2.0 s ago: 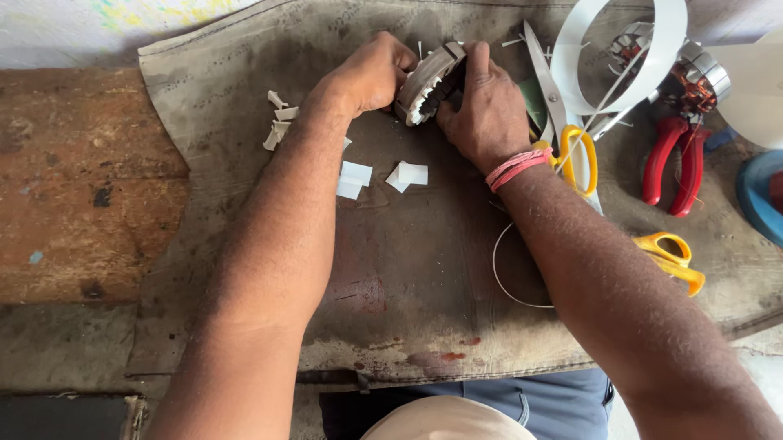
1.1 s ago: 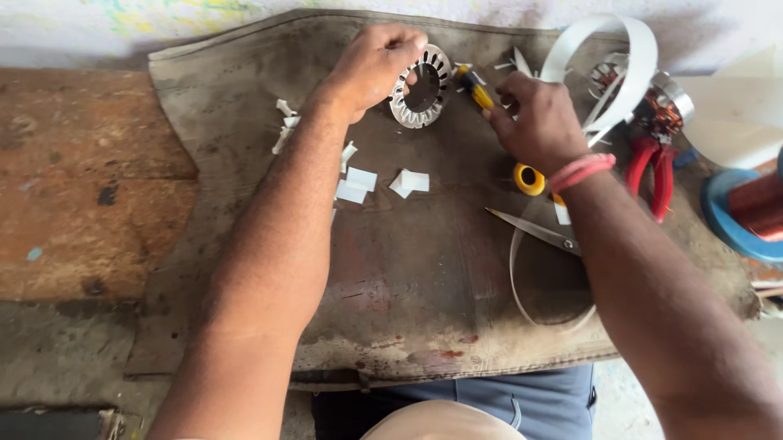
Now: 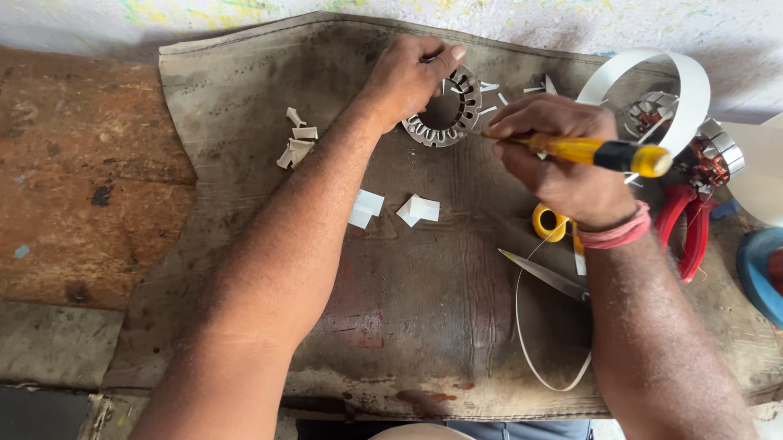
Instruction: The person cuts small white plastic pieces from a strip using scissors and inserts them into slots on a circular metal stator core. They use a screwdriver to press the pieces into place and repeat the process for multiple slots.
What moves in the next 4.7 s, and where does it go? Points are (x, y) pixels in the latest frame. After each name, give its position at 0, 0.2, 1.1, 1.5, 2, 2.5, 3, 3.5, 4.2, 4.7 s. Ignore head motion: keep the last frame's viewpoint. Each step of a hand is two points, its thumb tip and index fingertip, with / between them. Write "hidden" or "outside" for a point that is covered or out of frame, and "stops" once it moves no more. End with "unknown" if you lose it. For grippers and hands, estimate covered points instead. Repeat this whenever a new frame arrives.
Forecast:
circular metal stator core: (440, 105) (439, 106) (449, 94) (443, 84) (449, 83) (445, 96) (445, 122) (460, 132) (430, 142) (424, 121)
yellow and black screwdriver: (581, 150) (562, 148) (517, 146) (523, 145) (524, 146) (510, 162) (658, 121) (618, 114) (578, 124) (556, 151)
left hand: (463, 51)/(453, 68) (464, 52)/(453, 69) (445, 13)/(430, 59) (434, 5)/(430, 47) (443, 9)/(435, 50) (437, 25)/(433, 57) (486, 72)/(462, 81) (471, 103)/(462, 117) (468, 77)/(441, 8) (445, 50)/(428, 82)
right hand: (500, 147)/(503, 138) (497, 151)/(493, 135) (473, 146)/(474, 133) (484, 144)/(475, 116) (481, 139)/(473, 116) (465, 152)/(470, 135) (621, 88)/(606, 91) (577, 84)/(564, 93) (522, 122)/(512, 123) (501, 156)/(495, 149)

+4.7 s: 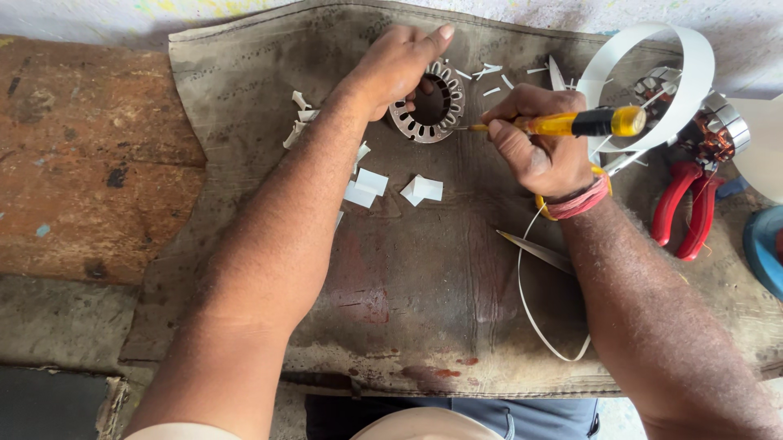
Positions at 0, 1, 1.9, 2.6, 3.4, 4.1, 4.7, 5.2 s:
circular metal stator core: (427, 101) (443, 83) (440, 70) (441, 74) (451, 89) (455, 95) (448, 94) (455, 78)
yellow and black screwdriver: (557, 125) (471, 137) (469, 140) (478, 138) (522, 118) (514, 141) (532, 148) (532, 148)
left hand: (447, 28)/(431, 63) outside/(437, 15) outside outside/(423, 0) (464, 43)/(446, 21) (480, 82)/(418, 41) (483, 58)/(449, 70) (470, 36)/(463, 40)
right hand: (502, 130)/(496, 124) (473, 137)/(480, 121) (463, 136)/(480, 122) (465, 126)/(478, 119) (523, 126)/(512, 92) (535, 98)/(522, 79) (480, 121)/(490, 99) (508, 124)/(506, 104)

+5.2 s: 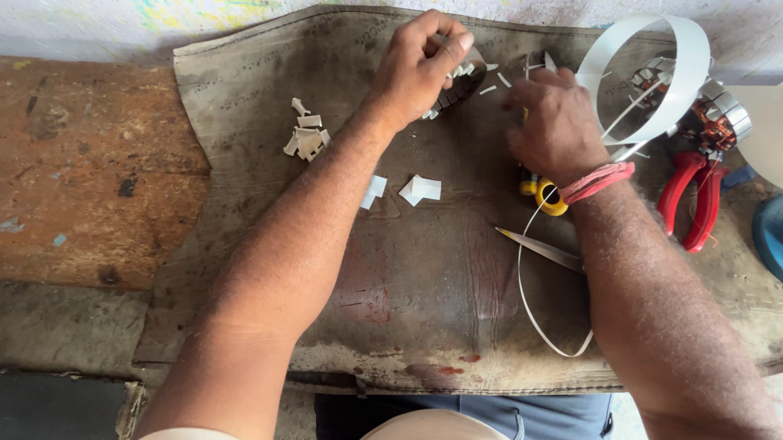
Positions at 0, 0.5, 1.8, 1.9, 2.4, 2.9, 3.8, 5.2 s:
small white plastic piece: (427, 188) (429, 186) (496, 137) (496, 137) (480, 162) stops
left hand: (466, 41)/(460, 45) (475, 48)/(463, 45) (488, 121)/(492, 110) (487, 122)/(489, 115) (480, 155)/(476, 140) (475, 159)/(483, 107) (470, 156)/(467, 150) (460, 165)/(465, 160)
right hand: (508, 127)/(506, 107) (427, 203)/(438, 178) (499, 130)/(504, 121) (499, 133)/(505, 122) (491, 165)/(491, 145) (495, 151)/(482, 140) (486, 167)/(485, 151) (502, 160)/(494, 144)

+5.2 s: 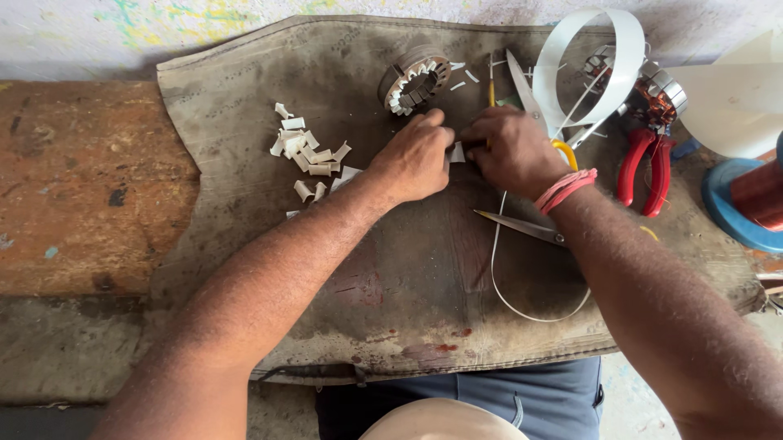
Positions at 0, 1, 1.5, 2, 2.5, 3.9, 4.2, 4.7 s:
yellow-handled scissors: (554, 237) (553, 237) (737, 187) (569, 187) (572, 183) (561, 187) (562, 193) (553, 197)
left hand: (437, 160)/(441, 155) (447, 160)/(447, 155) (457, 149)/(442, 146) (454, 146)/(443, 138) (447, 177)/(437, 165) (447, 170)/(438, 163) (455, 162)/(440, 153) (435, 148)/(446, 125)
right hand: (474, 151)/(466, 137) (543, 236)/(529, 212) (590, 127)/(587, 121) (477, 154)/(494, 152) (479, 154)/(501, 150) (471, 149)/(484, 148) (481, 152)/(492, 146) (481, 161)/(471, 153)

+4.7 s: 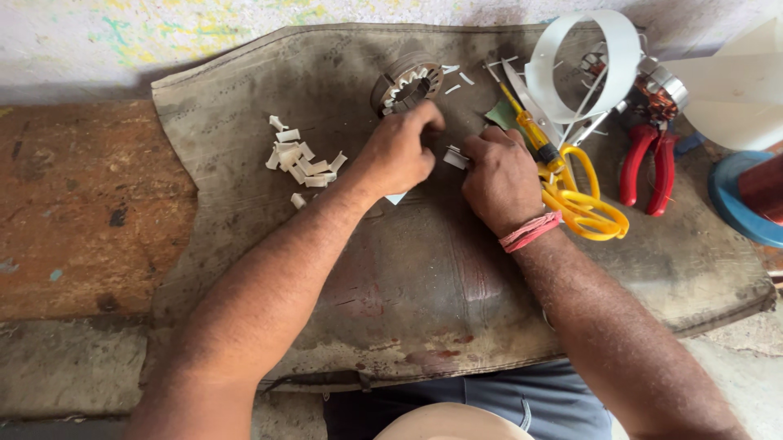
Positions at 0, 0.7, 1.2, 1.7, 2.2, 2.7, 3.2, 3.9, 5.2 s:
yellow-handled scissors: (551, 197) (544, 206) (545, 219) (546, 224) (540, 212) (545, 219) (539, 208) stops
small white plastic piece: (456, 158) (452, 154) (454, 156) (455, 160) (451, 155) (455, 160) (456, 147) hidden (410, 102)
left hand: (429, 151)/(440, 127) (428, 170)/(451, 132) (430, 176)/(450, 136) (431, 155)/(451, 136) (430, 162)/(450, 131) (435, 163)/(451, 139) (451, 146)/(459, 128) (397, 67)/(390, 39) (410, 71)/(399, 33)
right hand: (477, 162)/(467, 155) (472, 180)/(461, 160) (471, 189)/(463, 171) (473, 184)/(462, 173) (473, 186)/(461, 172) (470, 189)/(457, 170) (468, 155)/(480, 142) (423, 111)/(423, 109) (419, 125)/(416, 102)

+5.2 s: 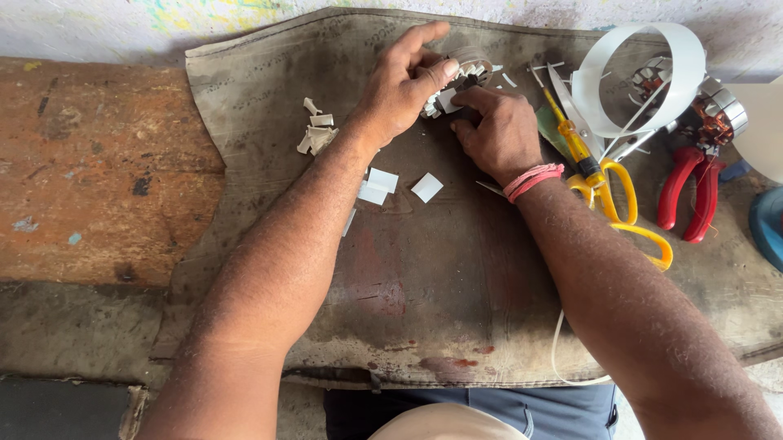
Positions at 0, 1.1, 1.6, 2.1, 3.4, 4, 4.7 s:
left hand: (455, 68)/(446, 27) (443, 67)/(442, 49) (441, 67)/(444, 49) (441, 72)/(440, 53) (444, 69)/(438, 56) (439, 68)/(442, 48) (445, 68)/(445, 48)
right hand: (456, 125)/(456, 100) (457, 130)/(453, 109) (456, 130)/(452, 107) (456, 131)/(455, 105) (463, 129)/(457, 99) (463, 134)/(452, 104) (468, 129)/(464, 120)

